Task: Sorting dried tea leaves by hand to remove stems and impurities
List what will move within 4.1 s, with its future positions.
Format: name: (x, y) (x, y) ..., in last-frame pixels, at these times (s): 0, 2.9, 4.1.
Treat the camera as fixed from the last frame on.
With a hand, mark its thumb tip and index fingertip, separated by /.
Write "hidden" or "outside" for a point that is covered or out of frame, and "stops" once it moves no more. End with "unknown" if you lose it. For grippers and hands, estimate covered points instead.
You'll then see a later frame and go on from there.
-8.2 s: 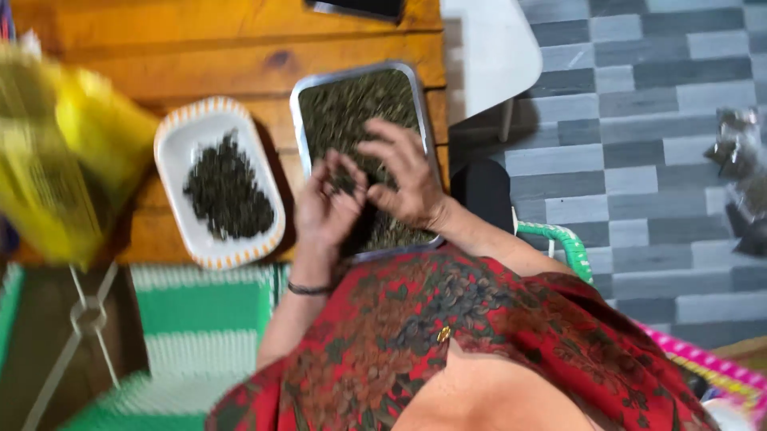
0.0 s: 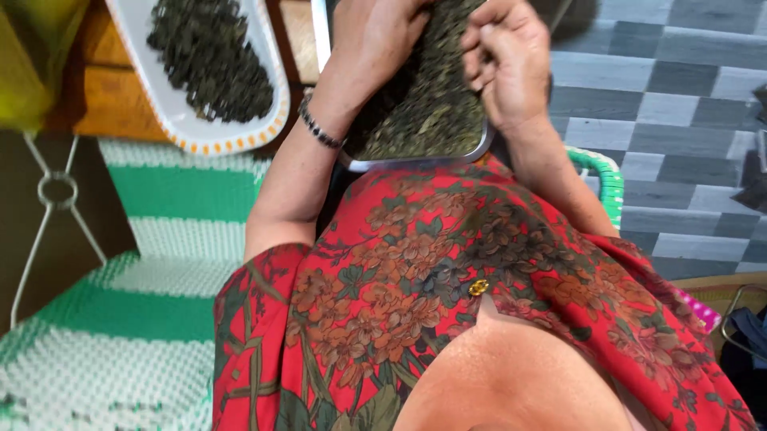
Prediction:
right hand: (479, 30)/(479, 20) (460, 11)/(483, 39) (476, 17)/(468, 5)

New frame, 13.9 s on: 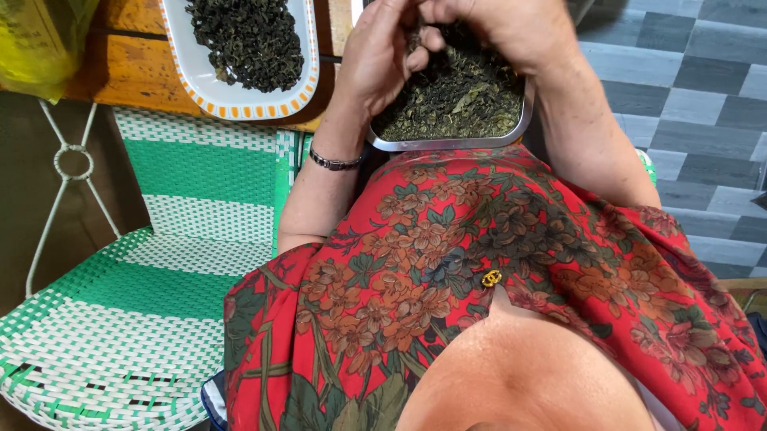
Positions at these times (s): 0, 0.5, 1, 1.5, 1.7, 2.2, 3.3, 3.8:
small handful of dried tea leaves: (411, 40) (376, 48) (377, 48) hidden hidden hidden hidden hidden
left hand: outside/(427, 4) (368, 1)/(398, 1) (371, 4)/outside (398, 7)/outside (409, 4)/outside (395, 4)/outside (429, 30)/(430, 24) (432, 44)/(438, 34)

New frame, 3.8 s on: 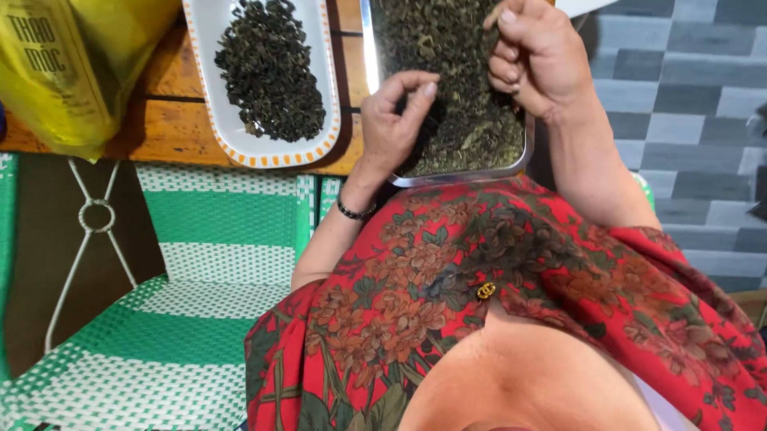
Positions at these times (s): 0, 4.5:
left hand: (431, 87)/(435, 79) (419, 57)/(420, 66)

